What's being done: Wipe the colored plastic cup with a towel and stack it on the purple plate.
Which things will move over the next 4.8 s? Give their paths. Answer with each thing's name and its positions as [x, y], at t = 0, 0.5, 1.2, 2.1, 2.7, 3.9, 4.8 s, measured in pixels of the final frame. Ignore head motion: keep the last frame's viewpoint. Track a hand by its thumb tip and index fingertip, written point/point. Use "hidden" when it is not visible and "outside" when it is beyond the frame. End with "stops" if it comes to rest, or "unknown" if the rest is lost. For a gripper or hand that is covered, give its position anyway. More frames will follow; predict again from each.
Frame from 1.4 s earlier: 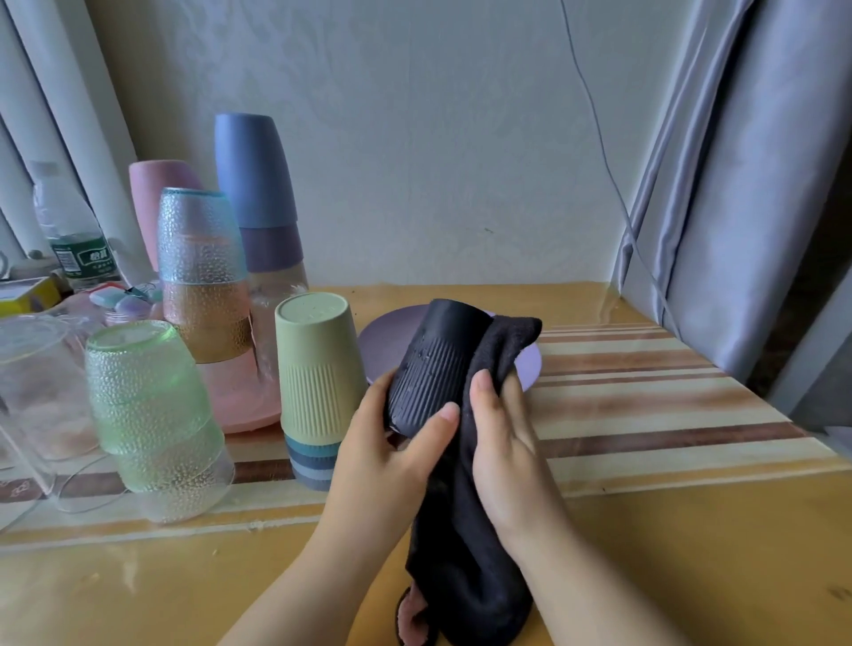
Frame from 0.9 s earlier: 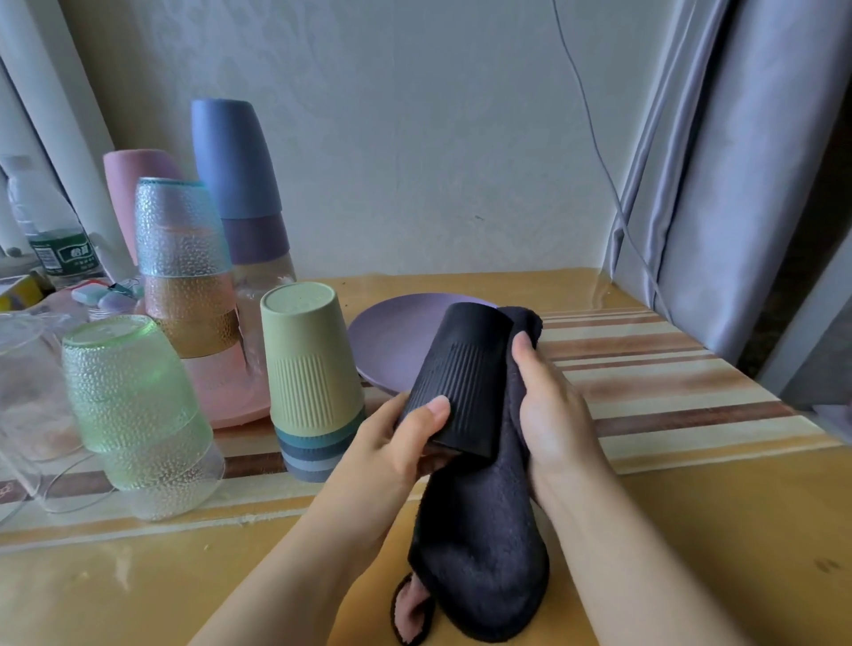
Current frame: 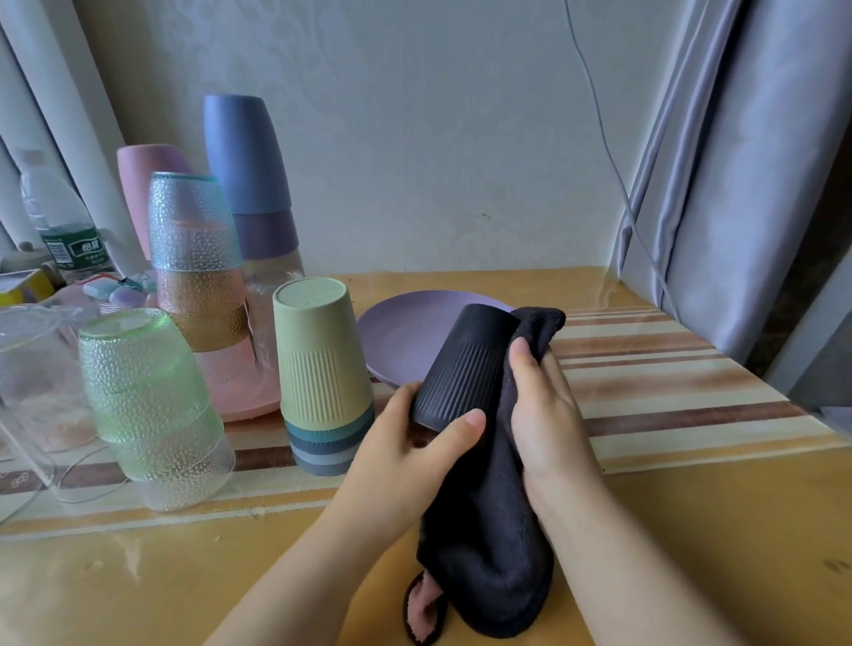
black ribbed plastic cup: [469, 369] [471, 362] [484, 376] [479, 378] [467, 364] [451, 374] [454, 375]
dark towel with pink tab: [487, 499] [487, 499] [508, 499] [507, 500] [491, 495] [485, 494] [486, 508]
left hand: [485, 409]/[462, 387] [431, 370]/[450, 408] [461, 407]/[482, 399] [483, 418]/[487, 402] [463, 375]/[454, 362] [493, 420]/[456, 379] [440, 390]/[436, 384]
right hand: [511, 336]/[499, 320] [513, 338]/[484, 340] [538, 326]/[496, 319] [529, 331]/[505, 325] [514, 335]/[500, 312] [491, 346]/[480, 315] [505, 339]/[454, 347]

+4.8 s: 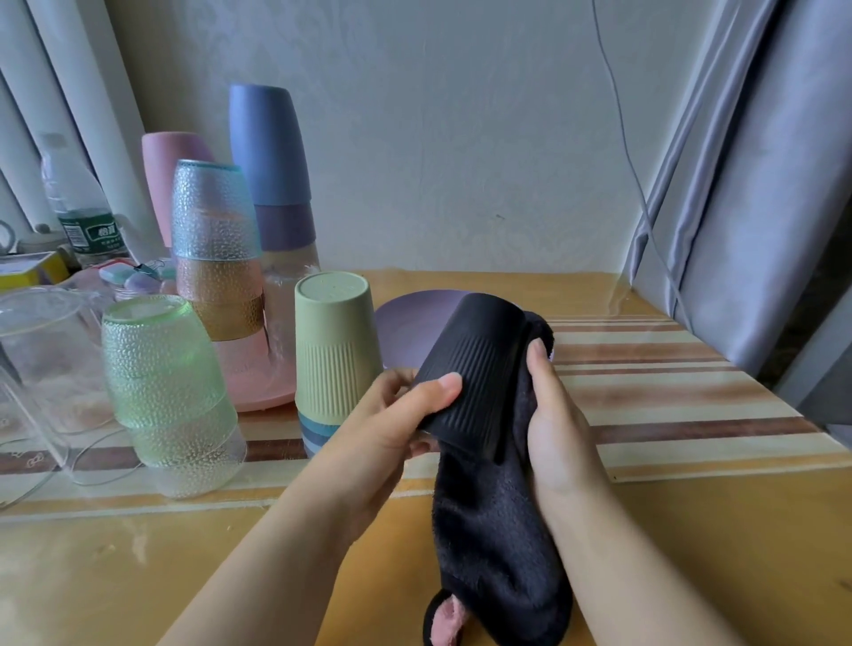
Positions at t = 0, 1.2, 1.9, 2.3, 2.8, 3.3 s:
black ribbed plastic cup: [473, 376] [496, 358] [492, 378] [488, 369] [479, 419] [454, 327]
dark towel with pink tab: [501, 510] [504, 500] [508, 503] [504, 504] [523, 521] [498, 502]
left hand: [463, 390]/[453, 383] [467, 360]/[458, 347] [471, 399]/[482, 383] [491, 377]/[481, 367] [475, 431]/[500, 426] [496, 398]/[445, 315]
right hand: [525, 342]/[473, 348] [548, 334]/[497, 339] [549, 335]/[490, 336] [545, 334]/[508, 327] [532, 333]/[489, 346] [537, 343]/[510, 335]

